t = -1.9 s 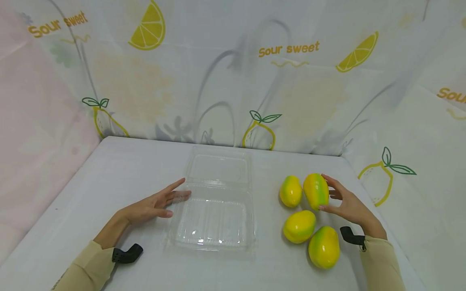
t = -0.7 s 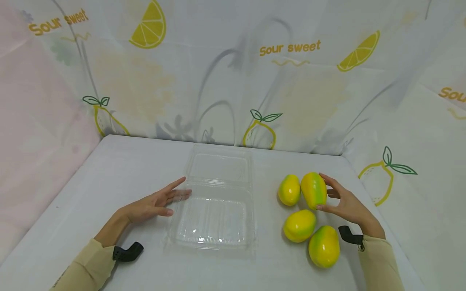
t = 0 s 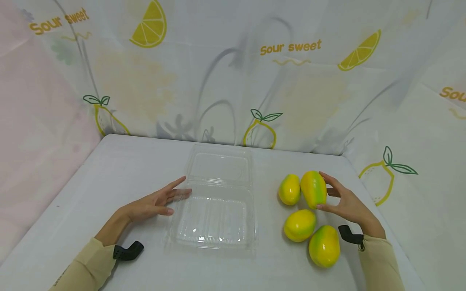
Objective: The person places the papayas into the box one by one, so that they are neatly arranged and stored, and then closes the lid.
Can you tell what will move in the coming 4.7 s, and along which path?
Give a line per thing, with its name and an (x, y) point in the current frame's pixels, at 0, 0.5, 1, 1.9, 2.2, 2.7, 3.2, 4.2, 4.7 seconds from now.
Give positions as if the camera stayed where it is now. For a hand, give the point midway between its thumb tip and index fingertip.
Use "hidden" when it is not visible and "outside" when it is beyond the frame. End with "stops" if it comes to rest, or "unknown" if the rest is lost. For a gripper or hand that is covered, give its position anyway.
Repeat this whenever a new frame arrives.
yellow papaya with green stripe: (313, 189) (313, 189) (312, 188) (311, 187) (310, 187) (308, 187) (307, 187) stops

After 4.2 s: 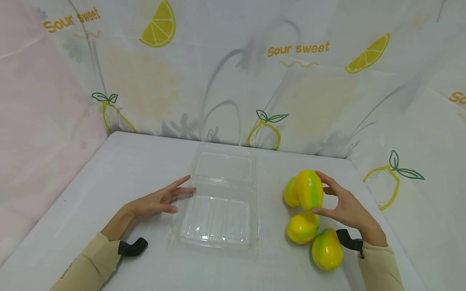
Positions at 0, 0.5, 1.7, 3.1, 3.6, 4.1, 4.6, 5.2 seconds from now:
yellow papaya with green stripe: (309, 190) (308, 190) (306, 190) (302, 192) (299, 193) (297, 194) (295, 195) (293, 196)
right hand: (311, 191) (310, 192) (308, 193) (304, 195) (301, 196) (299, 196) (297, 197) (295, 198)

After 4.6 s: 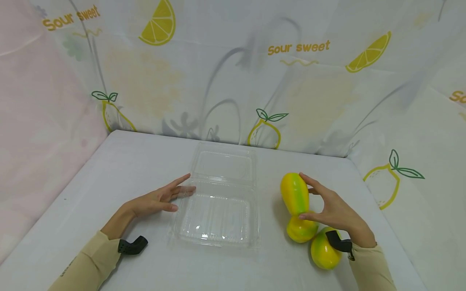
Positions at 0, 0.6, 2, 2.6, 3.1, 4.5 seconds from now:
yellow papaya with green stripe: (295, 194) (293, 195) (290, 196) (288, 197) (286, 198) (280, 202)
right hand: (297, 196) (295, 197) (291, 200) (290, 200) (288, 202) (282, 205)

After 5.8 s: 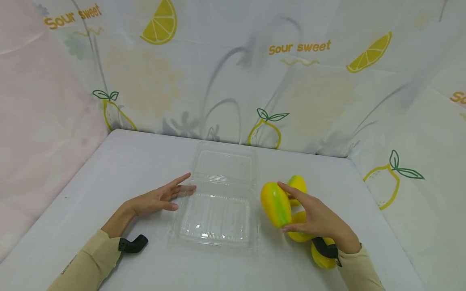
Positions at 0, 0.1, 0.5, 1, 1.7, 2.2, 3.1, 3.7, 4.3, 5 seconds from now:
yellow papaya with green stripe: (276, 205) (276, 204) (276, 205) (272, 207) (269, 209) (267, 209) (262, 209) (259, 210) (256, 211) (252, 214)
right hand: (277, 208) (277, 208) (277, 207) (273, 210) (270, 212) (269, 213) (265, 213) (262, 213) (258, 215) (255, 217)

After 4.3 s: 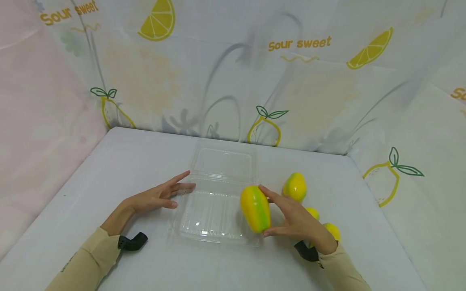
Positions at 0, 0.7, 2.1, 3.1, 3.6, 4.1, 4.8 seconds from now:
yellow papaya with green stripe: (256, 209) (252, 212) (247, 215) (244, 215) (241, 217) (239, 218) (238, 219)
right hand: (258, 212) (255, 215) (248, 219) (246, 219) (242, 220) (240, 221) (238, 220)

